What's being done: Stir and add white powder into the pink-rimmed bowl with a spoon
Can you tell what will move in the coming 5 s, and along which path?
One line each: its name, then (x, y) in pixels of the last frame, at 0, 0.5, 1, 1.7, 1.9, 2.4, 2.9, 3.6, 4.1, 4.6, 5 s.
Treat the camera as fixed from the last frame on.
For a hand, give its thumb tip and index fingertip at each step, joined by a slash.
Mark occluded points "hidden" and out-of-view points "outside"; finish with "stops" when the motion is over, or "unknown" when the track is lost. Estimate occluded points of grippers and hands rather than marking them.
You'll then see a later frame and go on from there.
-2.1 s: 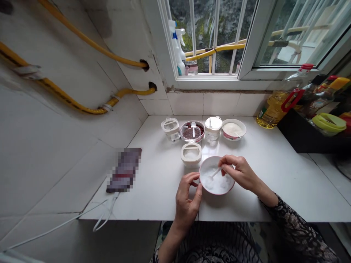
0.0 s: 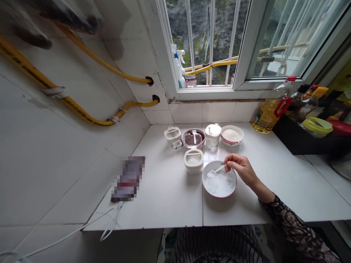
small white plastic spoon: (218, 170) (219, 170) (209, 154) (222, 171) (219, 180) (218, 175) (220, 172) (221, 168) (205, 157) (220, 167) (216, 171)
right hand: (226, 162)/(224, 164) (227, 162)/(225, 165) (219, 154)/(217, 154) (227, 161)/(225, 165) (224, 170)/(221, 176) (223, 168)/(221, 172) (226, 163)/(224, 166) (228, 159)/(226, 160) (216, 156)/(213, 157) (225, 161)/(222, 164) (222, 166)/(220, 170)

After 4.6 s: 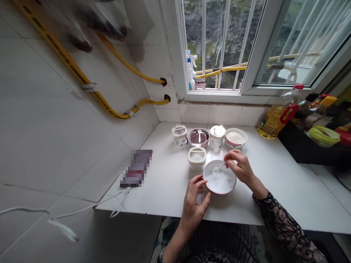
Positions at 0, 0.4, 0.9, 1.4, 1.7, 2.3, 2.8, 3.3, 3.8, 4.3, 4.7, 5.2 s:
small white plastic spoon: (221, 166) (217, 169) (220, 167) (210, 151) (211, 152) (220, 177) (224, 169) (217, 158) (209, 151) (217, 177) (220, 170) (221, 168)
right hand: (227, 161)/(224, 163) (223, 165)/(221, 168) (229, 159)/(226, 160) (221, 152)/(219, 152) (223, 155)/(219, 155) (224, 168)/(223, 174) (230, 160)/(228, 163) (226, 153)/(225, 154) (221, 154)/(216, 155) (222, 169)/(220, 175) (228, 161)/(226, 164) (229, 160)/(227, 162)

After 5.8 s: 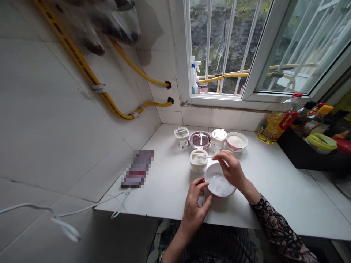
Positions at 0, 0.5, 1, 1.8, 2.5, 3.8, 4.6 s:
small white plastic spoon: (208, 157) (215, 160) (218, 176) (222, 172) (223, 172) (215, 158) (221, 179)
right hand: (218, 158)/(214, 160) (227, 157)/(223, 159) (224, 170)/(221, 174) (229, 164)/(226, 167) (230, 164)/(227, 166) (225, 155)/(223, 154) (225, 170)/(223, 175)

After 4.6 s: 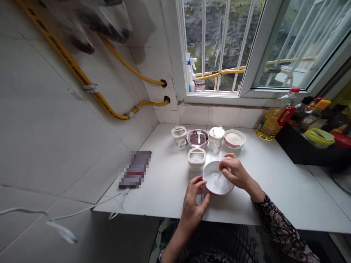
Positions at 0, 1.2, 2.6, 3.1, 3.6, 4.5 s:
small white plastic spoon: (219, 176) (223, 168) (210, 152) (216, 177) (220, 169) (207, 151)
right hand: (223, 167)/(221, 173) (230, 160)/(227, 162) (223, 153)/(217, 154) (220, 170)/(216, 175) (228, 161)/(225, 163) (220, 156)/(213, 152)

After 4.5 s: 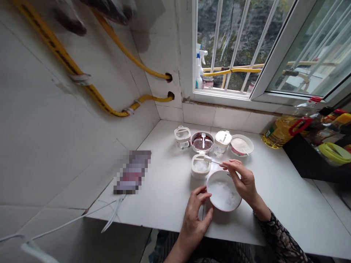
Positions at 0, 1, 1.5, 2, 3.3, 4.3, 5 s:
small white plastic spoon: (214, 161) (232, 183) (226, 173) (216, 162) (228, 178) (228, 179) (228, 180)
right hand: (229, 168)/(222, 164) (238, 173)/(234, 178) (235, 166)/(232, 168) (230, 165)/(223, 165) (235, 169)/(232, 172) (235, 171)/(231, 176) (235, 171)/(232, 175)

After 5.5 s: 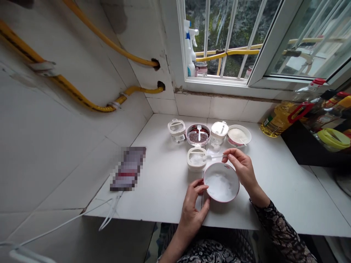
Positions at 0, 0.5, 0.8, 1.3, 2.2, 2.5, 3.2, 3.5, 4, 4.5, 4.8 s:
small white plastic spoon: (215, 157) (209, 156) (206, 161) (205, 160) (224, 178) (226, 175) (220, 180) (225, 174) (209, 156) (220, 168) (217, 179)
right hand: (228, 154)/(224, 155) (222, 162)/(212, 162) (219, 163)/(207, 164) (219, 164)/(208, 165) (229, 170)/(225, 175) (232, 167)/(228, 172) (225, 171)/(222, 178) (232, 165)/(229, 169) (223, 157)/(218, 159) (231, 160)/(227, 164) (223, 170)/(219, 175)

